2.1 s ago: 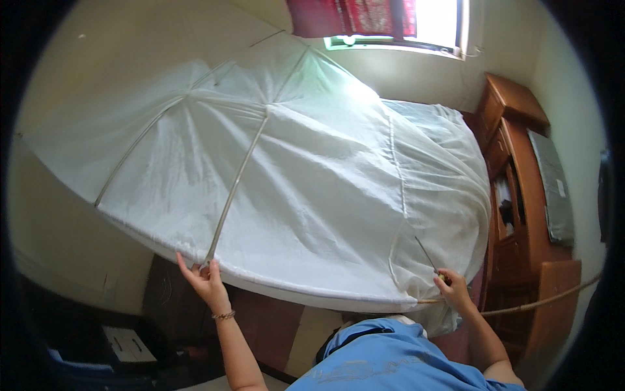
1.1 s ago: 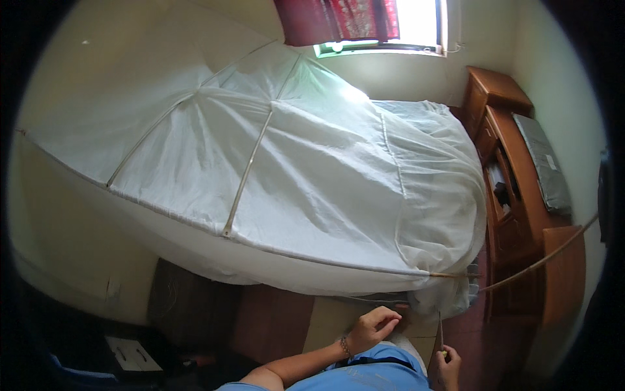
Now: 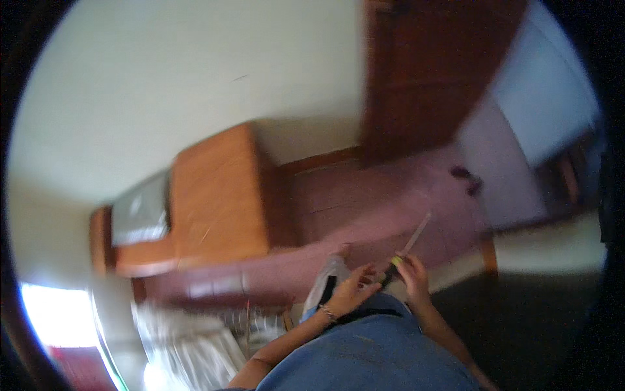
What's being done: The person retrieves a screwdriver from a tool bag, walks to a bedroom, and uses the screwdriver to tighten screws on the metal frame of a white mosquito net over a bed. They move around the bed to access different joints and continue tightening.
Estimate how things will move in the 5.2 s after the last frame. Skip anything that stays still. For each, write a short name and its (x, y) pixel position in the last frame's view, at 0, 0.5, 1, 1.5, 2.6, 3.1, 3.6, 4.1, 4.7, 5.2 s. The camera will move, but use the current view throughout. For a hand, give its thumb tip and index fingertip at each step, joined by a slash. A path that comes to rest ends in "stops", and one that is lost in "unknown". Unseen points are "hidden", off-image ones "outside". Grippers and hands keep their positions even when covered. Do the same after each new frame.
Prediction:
yellow and black screwdriver: (399, 258) (464, 187) (498, 117) (543, 113) (518, 41) outside hidden hidden outside outside
left hand: (377, 287)/(372, 266) (459, 196)/(454, 189) (502, 125)/(498, 123) (546, 120)/(544, 118) (524, 45)/(522, 45) outside unknown
right hand: (401, 259)/(397, 253) (472, 191)/(470, 187) (511, 137)/(507, 138) (541, 146)/(537, 146) (537, 151)/(538, 155) (514, 53)/(515, 56) (497, 34)/(499, 37) (458, 1)/(459, 3) (441, 18)/(443, 20) outside

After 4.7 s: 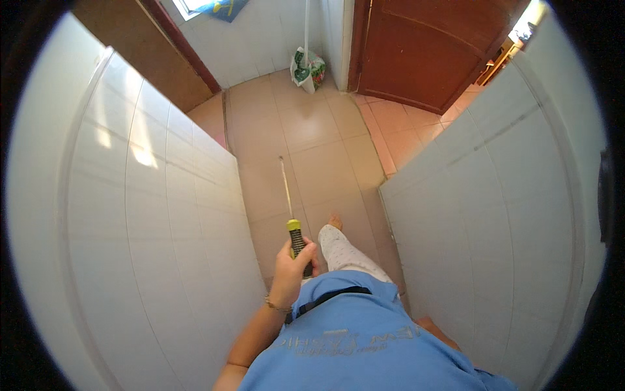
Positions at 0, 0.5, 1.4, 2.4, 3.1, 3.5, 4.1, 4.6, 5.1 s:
yellow and black screwdriver: (294, 224) (324, 97) (465, 64) (531, 169) (540, 230) (537, 234) (537, 234) (537, 234) hidden
black tool bag: hidden hidden (538, 237) (538, 237) (538, 237) (538, 239) (535, 240) (551, 241) (556, 242)
left hand: (311, 242)/(309, 245) (323, 103)/(328, 114) (460, 56)/(463, 62) (535, 139)/(529, 136) (558, 199)/(558, 201) (556, 231)/(556, 236) (555, 234)/(555, 241) (556, 236)/(555, 243) (558, 227)/(559, 232)
right hand: (410, 319)/(413, 320) (377, 128)/(375, 128) (456, 63)/(450, 65) (531, 166)/(527, 162) (543, 227)/(537, 227) (529, 241)/(524, 246) (528, 250)/(527, 255) (537, 244)/(535, 244) (548, 248)/(546, 248)

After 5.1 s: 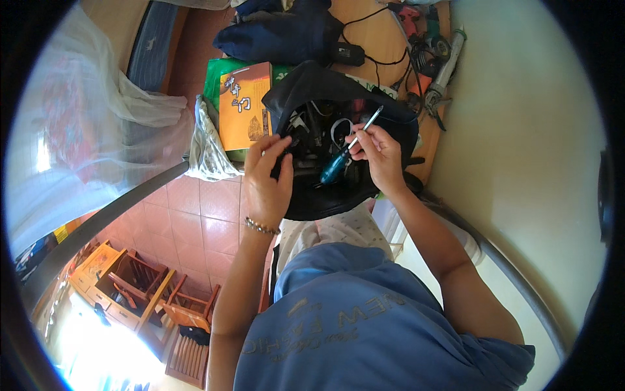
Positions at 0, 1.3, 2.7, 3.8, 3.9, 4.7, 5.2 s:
dark green screwdriver: (349, 149) (359, 295) (238, 231) (218, 223) (218, 223) (231, 222) (306, 290)
black tool bag: (340, 139) (333, 181) (335, 144) (323, 129) (323, 129) (298, 125) (298, 125)
left hand: (287, 156)/(287, 140) (349, 314)/(344, 299) (244, 254)/(235, 244) (224, 246)/(216, 238) (223, 245)/(216, 236) (228, 248)/(227, 234) (291, 311)/(293, 300)
right hand: (360, 133)/(352, 129) (333, 317)/(335, 306) (343, 170)/(341, 166) (322, 164)/(316, 154) (321, 167)/(314, 157) (294, 211)/(295, 198) (277, 309)/(284, 297)

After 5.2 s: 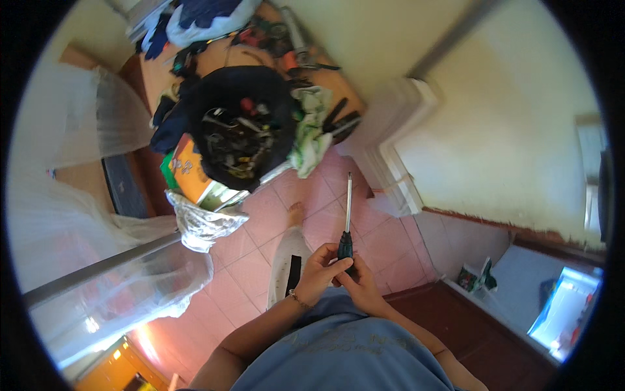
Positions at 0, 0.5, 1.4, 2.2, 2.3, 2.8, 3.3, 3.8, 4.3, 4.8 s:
dark green screwdriver: (347, 232) (467, 294) (532, 256) (535, 133) (526, 114) (482, 38) outside outside outside outside
left hand: (349, 261)/(345, 252) (455, 309)/(456, 303) (523, 238)/(521, 243) (525, 135)/(523, 139) (515, 113)/(515, 120) (477, 43)/(481, 47) outside outside outside outside
right hand: (337, 273)/(337, 259) (456, 318)/(449, 304) (529, 274)/(525, 263) (542, 150)/(535, 143) (537, 130)/(528, 126) (494, 46)/(486, 47) outside outside outside outside

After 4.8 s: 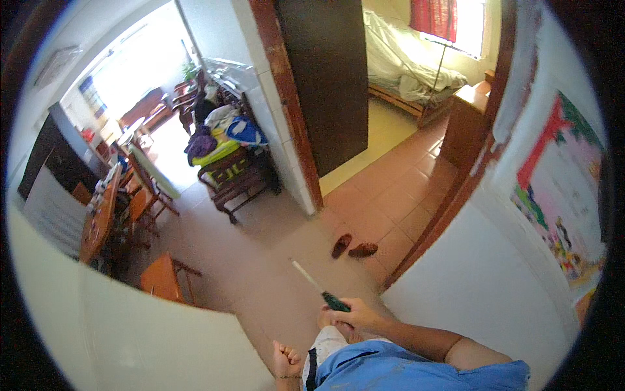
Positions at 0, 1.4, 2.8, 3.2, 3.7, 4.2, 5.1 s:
dark green screwdriver: (323, 293) (400, 111) (383, 38) (373, 29) (363, 27) (362, 27) (357, 24)
left hand: (272, 341)/(282, 348) (351, 127)/(353, 128) (358, 50)/(358, 51) (357, 37)/(356, 38) (356, 32)/(354, 33) stops
right hand: (330, 314)/(325, 310) (403, 113)/(402, 117) (387, 36)/(387, 39) (376, 29)/(376, 30) (366, 26)/(367, 27) (364, 25)/(365, 27) (359, 22)/(360, 23)

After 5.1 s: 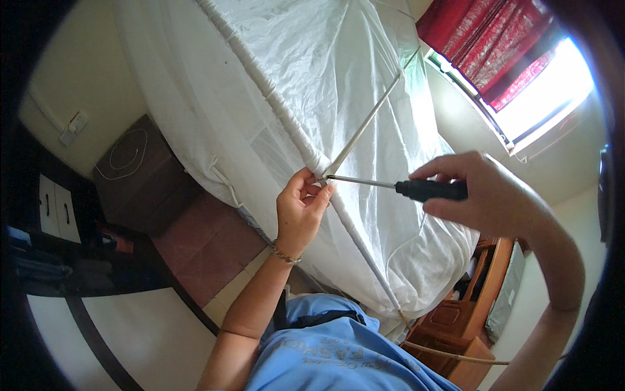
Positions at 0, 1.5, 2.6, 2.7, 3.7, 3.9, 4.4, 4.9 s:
dark green screwdriver: (397, 187) (389, 175) (393, 180) (393, 179) (396, 183) (392, 187) (393, 189) (396, 192)
right hand: (431, 207)/(424, 189) (416, 182)/(421, 160) (425, 190)/(422, 171) (421, 188)/(419, 169) (433, 199)/(428, 180) (424, 201)/(415, 181) (420, 206)/(418, 189) (425, 213)/(427, 191)

